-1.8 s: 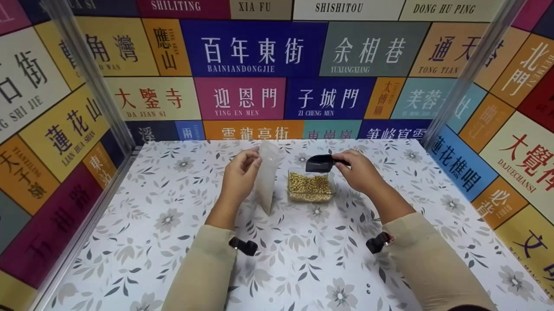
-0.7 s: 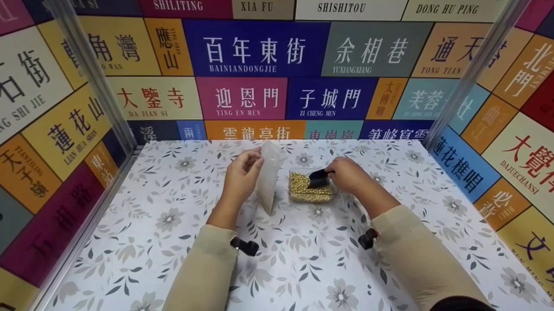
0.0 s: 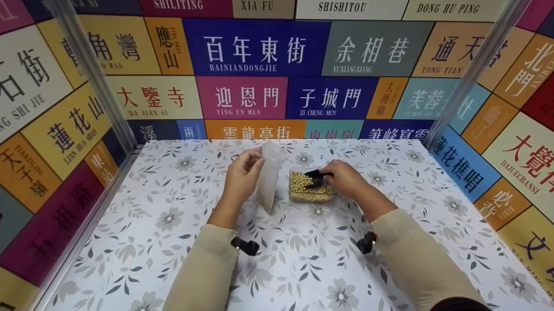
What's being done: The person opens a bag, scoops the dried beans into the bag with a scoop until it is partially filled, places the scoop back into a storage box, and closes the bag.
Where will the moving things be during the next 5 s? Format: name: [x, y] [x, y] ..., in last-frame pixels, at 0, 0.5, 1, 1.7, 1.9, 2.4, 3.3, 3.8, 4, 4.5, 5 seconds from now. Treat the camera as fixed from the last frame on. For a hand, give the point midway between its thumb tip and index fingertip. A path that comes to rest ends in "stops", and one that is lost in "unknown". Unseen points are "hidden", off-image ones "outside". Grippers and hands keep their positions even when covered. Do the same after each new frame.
black plastic scoop: [315, 178] [311, 179] [310, 180] [310, 179] [310, 178] [313, 174] [318, 157] [298, 144] [294, 143] [294, 143] [311, 146]
right hand: [327, 170] [322, 172] [322, 172] [325, 172] [326, 172] [332, 168] [337, 154] [318, 137] [312, 136] [312, 136] [330, 141]

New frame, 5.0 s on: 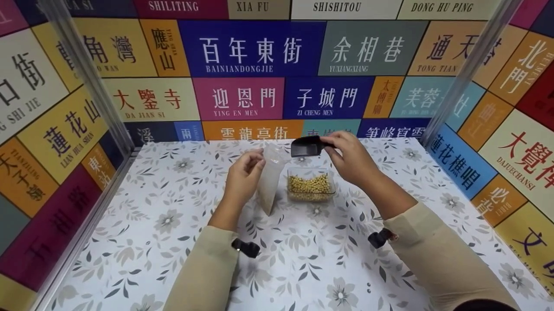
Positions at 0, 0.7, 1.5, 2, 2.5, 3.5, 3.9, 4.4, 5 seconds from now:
black plastic scoop: [308, 146] [325, 177] [321, 184] [318, 184] [314, 183] [310, 184] [310, 182] [316, 178] [323, 169]
right hand: [327, 141] [340, 169] [334, 177] [330, 177] [325, 178] [322, 177] [325, 176] [335, 172] [341, 164]

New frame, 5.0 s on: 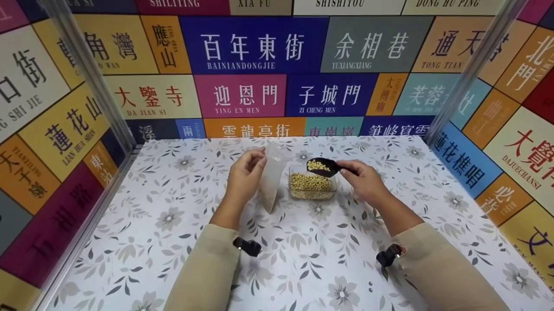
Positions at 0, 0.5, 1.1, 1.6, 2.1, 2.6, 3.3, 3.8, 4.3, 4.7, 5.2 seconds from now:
black plastic scoop: [325, 167] [314, 149] [295, 144] [295, 147] [320, 146] [327, 164] [323, 176] [321, 177] [319, 177] [314, 177] [309, 178]
right hand: [344, 162] [334, 145] [313, 137] [312, 139] [339, 141] [344, 157] [337, 167] [337, 171] [334, 167] [326, 168] [322, 170]

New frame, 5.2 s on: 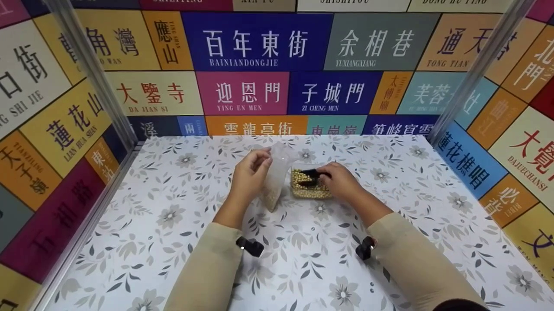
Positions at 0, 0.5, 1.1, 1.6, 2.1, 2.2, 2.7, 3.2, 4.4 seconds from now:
black plastic scoop: [311, 177] [309, 174] [313, 173] [324, 168] [322, 150] [320, 145] [304, 145] [300, 144] [327, 164]
right hand: [324, 169] [325, 167] [333, 166] [343, 163] [343, 146] [340, 142] [323, 138] [319, 137] [346, 157]

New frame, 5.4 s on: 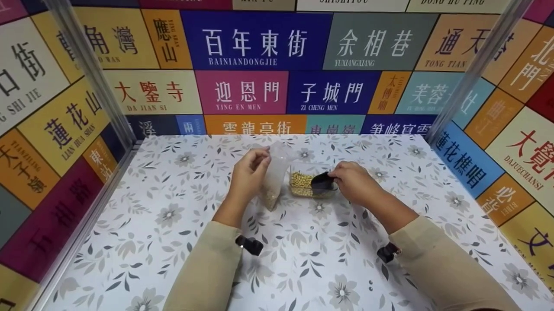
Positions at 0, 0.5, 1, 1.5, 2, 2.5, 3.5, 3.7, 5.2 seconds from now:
black plastic scoop: [323, 181] [316, 181] [311, 181] [311, 181] [311, 179] [315, 176] [319, 148] [310, 143] [325, 155]
right hand: [336, 172] [331, 174] [325, 175] [324, 174] [326, 173] [333, 170] [340, 142] [331, 136] [344, 148]

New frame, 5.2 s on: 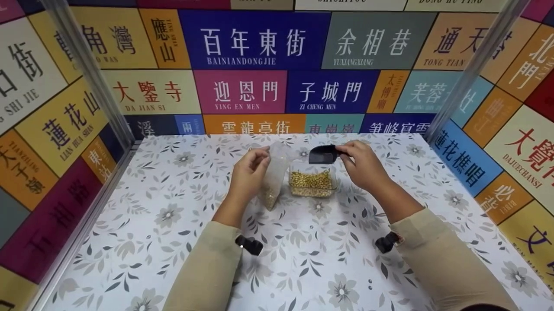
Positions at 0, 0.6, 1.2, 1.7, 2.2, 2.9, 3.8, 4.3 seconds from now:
black plastic scoop: [324, 155] [326, 166] [323, 173] [319, 174] [312, 175] [308, 174] [313, 169] [319, 162]
right hand: [342, 147] [341, 159] [336, 163] [332, 164] [324, 166] [322, 167] [331, 163] [338, 158]

